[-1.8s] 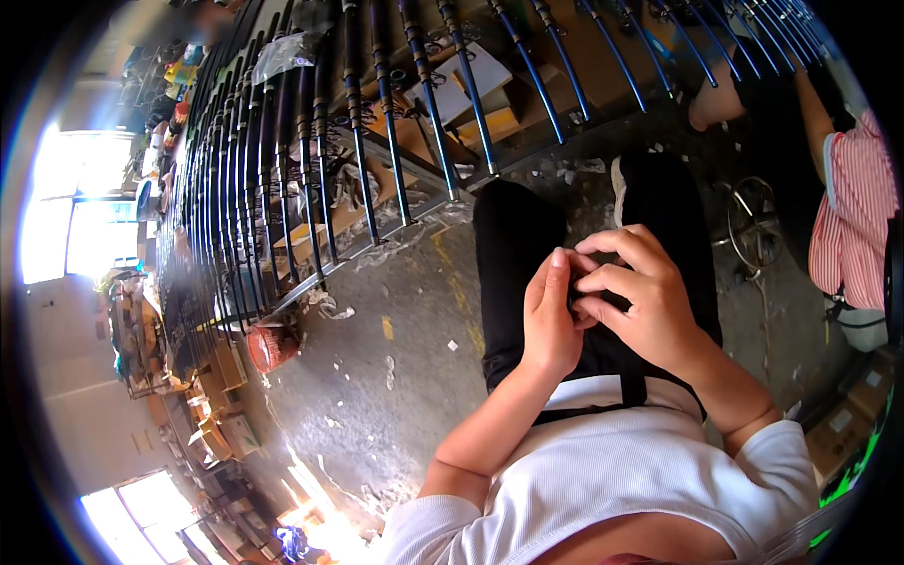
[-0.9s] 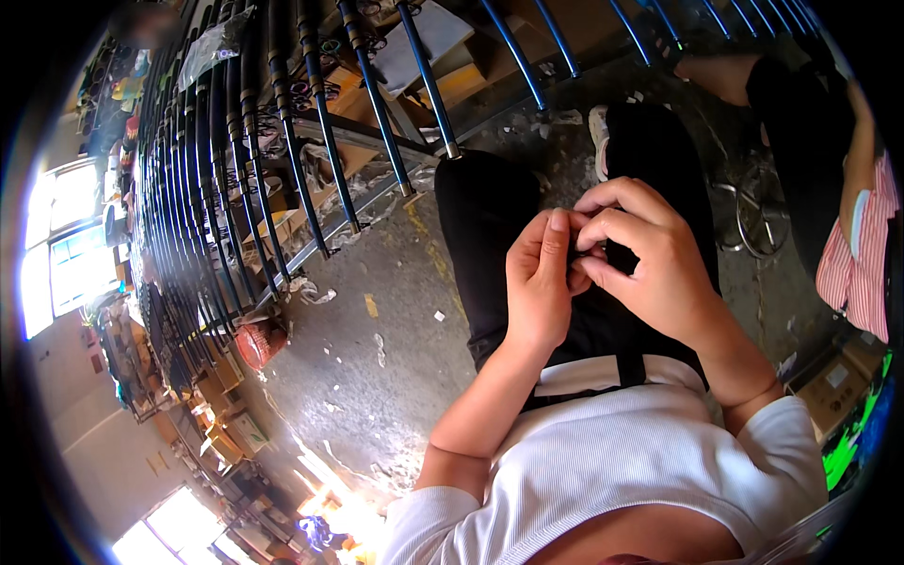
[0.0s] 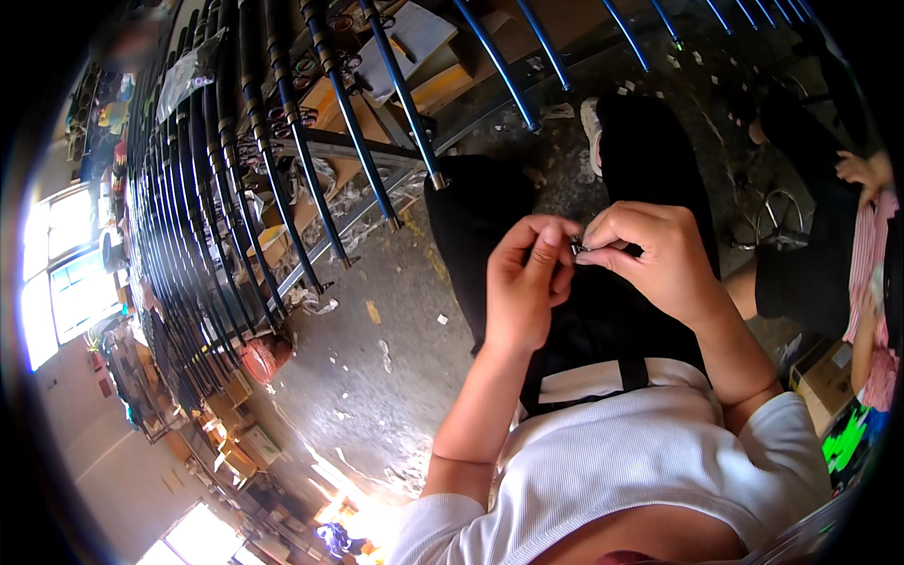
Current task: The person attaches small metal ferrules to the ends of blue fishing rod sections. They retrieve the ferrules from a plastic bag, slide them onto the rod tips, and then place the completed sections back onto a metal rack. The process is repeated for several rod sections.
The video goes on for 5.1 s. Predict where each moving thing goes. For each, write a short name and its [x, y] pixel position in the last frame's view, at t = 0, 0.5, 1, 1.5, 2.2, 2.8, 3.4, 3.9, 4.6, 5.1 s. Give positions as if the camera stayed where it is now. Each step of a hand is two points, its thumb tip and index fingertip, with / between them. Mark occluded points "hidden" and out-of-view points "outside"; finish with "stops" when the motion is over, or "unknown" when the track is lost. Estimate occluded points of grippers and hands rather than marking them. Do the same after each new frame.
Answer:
metal ferrule with guide ring: [578, 247] [547, 156] [541, 148] [534, 146] [516, 134] stops
metal ferrule with guide ring: hidden hidden hidden hidden hidden [558, 201] [573, 131] [573, 118] [547, 123] [547, 123]
handful of small metal ferrules: hidden hidden hidden hidden [517, 181] [547, 196] [527, 86] [531, 94] hidden hidden
blue and black fishing rod: [463, 8] [452, 0] outside outside outside stops
blue and black fishing rod: [524, 8] [524, 8] [524, 8] [524, 8] [524, 8] [524, 8] outside outside outside outside
left hand: [550, 225]/[566, 230] [426, 75]/[506, 64] [443, 65]/[502, 65] [449, 74]/[503, 81] [463, 111]/[540, 108] [533, 137]/[564, 133] [472, 21]/[543, 17] [494, 26]/[551, 39] [553, 136]/[587, 143] [569, 109]/[598, 125]
right hand: [590, 253]/[600, 243] [548, 185]/[569, 157] [539, 179]/[557, 149] [526, 175]/[559, 143] [545, 191]/[553, 150] [564, 214]/[572, 191] [577, 144]/[590, 122] [576, 132]/[594, 110] [589, 194]/[585, 185] [614, 194]/[628, 172]

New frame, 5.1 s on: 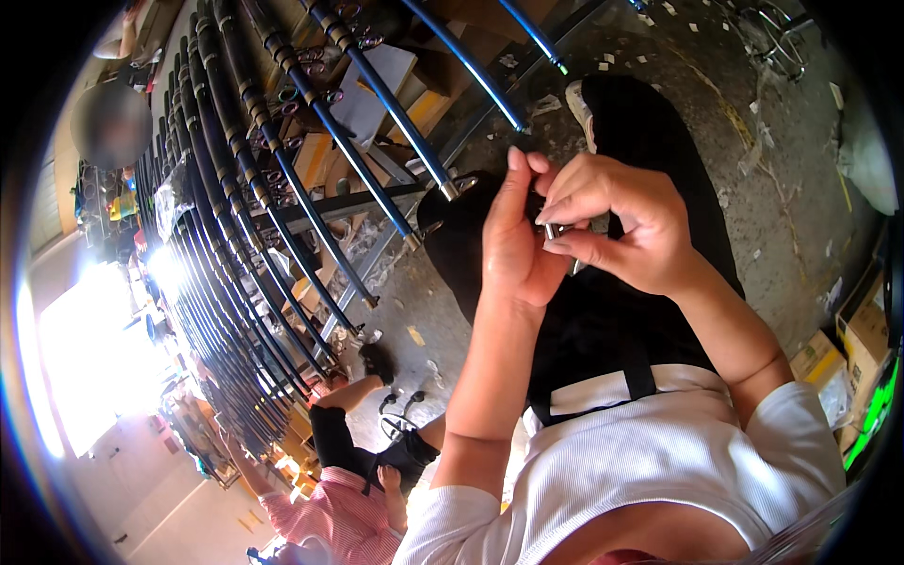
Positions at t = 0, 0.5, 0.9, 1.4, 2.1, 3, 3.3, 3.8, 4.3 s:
metal ferrule with guide ring: [554, 230] [528, 169] [528, 160] [487, 184] stops
metal ferrule with guide ring: hidden hidden hidden hidden [589, 160] [554, 122] [551, 124] [549, 119] [538, 91]
handful of small metal ferrules: hidden [482, 129] hidden hidden [536, 157] [514, 72] [513, 74] [512, 76] [513, 87]
blue and black fishing rod: [415, 7] outside outside outside stops
blue and black fishing rod: [510, 7] [510, 7] [510, 7] [510, 7] [510, 7] outside stops
left hand: [502, 153]/[534, 161] [401, 63]/[478, 42] [420, 66]/[479, 64] [475, 125]/[542, 112] [496, 86]/[539, 91] [443, 5]/[508, 3] [440, 8]/[505, 4] [448, 7]/[507, 2] [452, 14]/[515, 14]
right hand: [553, 246]/[561, 222] [536, 183]/[550, 156] [528, 167]/[553, 143] [550, 198]/[549, 156] [589, 176]/[583, 138] [567, 118]/[577, 97] [567, 111]/[574, 99] [559, 121]/[576, 90] [549, 96]/[583, 76]

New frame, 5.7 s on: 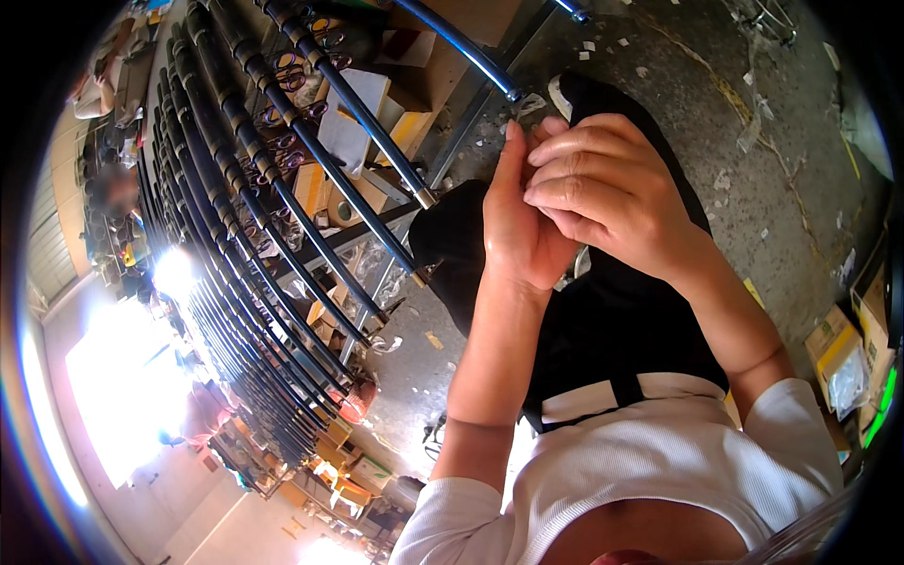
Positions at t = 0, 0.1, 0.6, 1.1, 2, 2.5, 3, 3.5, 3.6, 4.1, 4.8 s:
metal ferrule with guide ring: hidden hidden [593, 171] [535, 145] [505, 122] stops
metal ferrule with guide ring: hidden hidden hidden hidden hidden [594, 140] [589, 63] [576, 49] [571, 50] [546, 60] [546, 60]
handful of small metal ferrules: hidden hidden [485, 117] [480, 107] [532, 153] [566, 137] [526, 40] [529, 67] [529, 71] [531, 91] [596, 121]
blue and black fishing rod: [412, 6] [412, 6] outside outside outside stops
blue and black fishing rod: [568, 4] [568, 4] [568, 4] [568, 4] [568, 4] [568, 4] outside outside outside outside outside
left hand: [505, 130]/[549, 126] [511, 125]/[550, 122] [405, 64]/[467, 46] [376, 49]/[448, 25] [483, 105]/[546, 86] [516, 89]/[571, 88] outside outside outside [455, 20]/[538, 10] [549, 54]/[599, 62]
right hand: [552, 211]/[550, 195] [558, 206]/[557, 189] [579, 191]/[600, 163] [540, 157]/[577, 118] [555, 174]/[554, 149] [604, 152]/[624, 140] [590, 83]/[619, 47] [584, 59]/[592, 32] [581, 60]/[593, 26] [564, 119]/[575, 65] [620, 134]/[638, 106]

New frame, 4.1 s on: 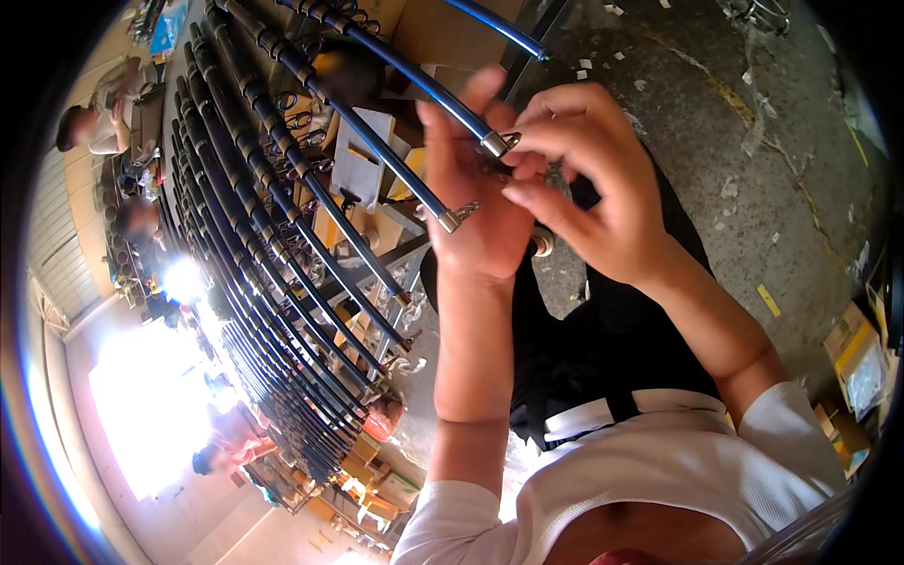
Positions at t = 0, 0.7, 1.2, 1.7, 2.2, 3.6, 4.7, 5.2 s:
metal ferrule with guide ring: hidden [579, 187] [617, 70] [564, 66] [566, 67] [551, 67] stops
metal ferrule with guide ring: hidden hidden hidden hidden hidden [600, 58] [574, 44] [597, 84]
handful of small metal ferrules: [494, 165] [563, 181] [501, 74] hidden hidden hidden hidden hidden
blue and black fishing rod: [460, 4] [460, 4] outside outside outside outside stops
left hand: [417, 107]/[496, 77] [515, 116]/[562, 120] [401, 37]/[476, 17] [393, 21]/outside [401, 30]/[484, 5] outside outside [523, 79]/[572, 70]
right hand: [522, 195]/[523, 147] [577, 201]/[590, 175] [602, 108]/[614, 75] [559, 118]/[589, 78] [569, 101]/[587, 69] [623, 56]/[632, 27] [599, 18]/outside [598, 138]/[594, 123]

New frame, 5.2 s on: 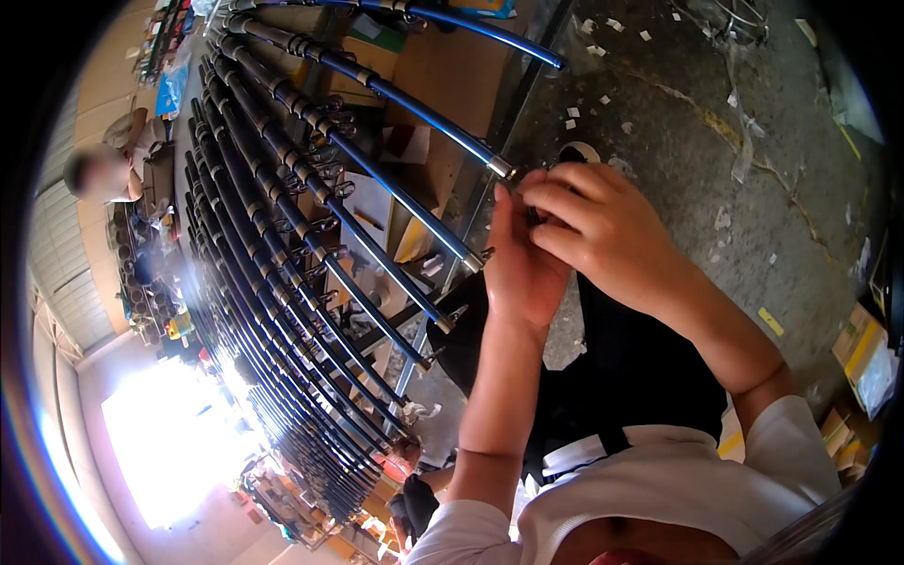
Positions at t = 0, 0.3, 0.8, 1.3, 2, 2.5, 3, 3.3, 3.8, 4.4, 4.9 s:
metal ferrule with guide ring: hidden hidden hidden [608, 395] [657, 125] [592, 96] [579, 100] [572, 113] stops
metal ferrule with guide ring: hidden hidden hidden hidden hidden hidden hidden hidden hidden [682, 120] [624, 74]
blue and black fishing rod: [401, 7] [401, 7] [401, 7] [401, 7] [401, 7] [395, 26] [396, 26] [420, 49] stops
left hand: [491, 189]/[536, 173] [494, 240]/[523, 222] [491, 306]/[503, 292] [581, 301]/[590, 283] [475, 114]/[530, 80] [441, 63]/[493, 38] [437, 84]/[502, 55] [522, 115]/[570, 85] [584, 111]/[631, 88] [513, 47]/[557, 31] [448, 10]/outside
right hand: [557, 246]/[553, 233] [546, 276]/[541, 268] [519, 352]/[517, 345] [624, 377]/[614, 372] [656, 157]/[673, 121] [609, 140]/[623, 94] [591, 139]/[597, 92] [621, 159]/[605, 121] [657, 141]/[653, 128] [689, 131]/[693, 95] [641, 69]/[642, 33]

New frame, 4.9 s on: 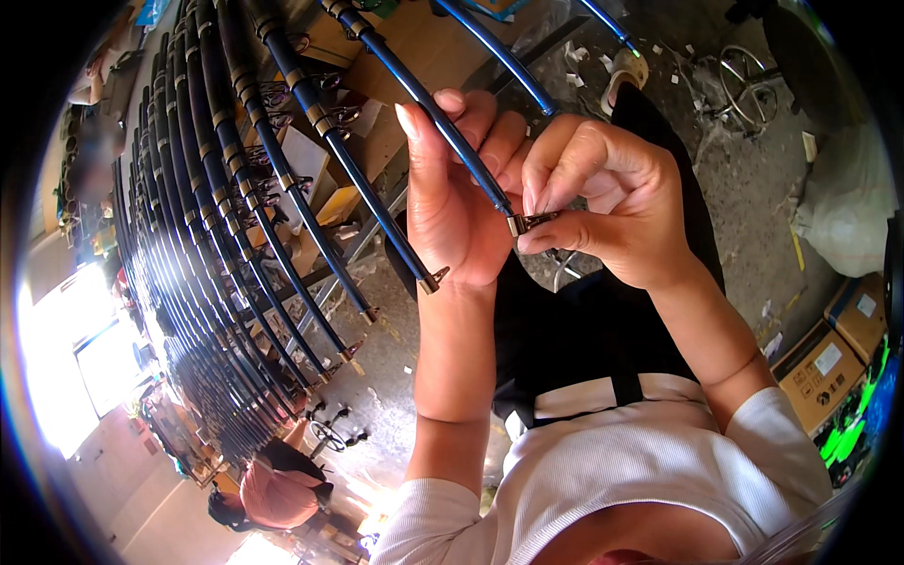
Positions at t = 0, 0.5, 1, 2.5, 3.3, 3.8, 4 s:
metal ferrule with guide ring: [521, 223] [513, 213] [497, 190] stops
metal ferrule with guide ring: hidden hidden hidden [550, 145] [505, 124] stops
metal ferrule with guide ring: hidden hidden hidden hidden hidden [641, 120] [629, 100]
blue and black fishing rod: [449, 6] [449, 6] [449, 6] outside outside hidden hidden
blue and black fishing rod: [592, 6] [592, 6] [592, 6] [592, 6] [592, 6] outside outside
left hand: [380, 116]/[449, 100] [406, 129]/[460, 124] [487, 162]/[550, 147] [438, 50]/[503, 49] [526, 129]/[582, 127] [481, 23]/[545, 31] outside
right hand: [526, 245]/[552, 206] [518, 233]/[546, 190] [554, 215]/[553, 203] [563, 152]/[578, 122] [584, 188]/[587, 179] [646, 144]/[649, 111] [641, 120]/[635, 83]

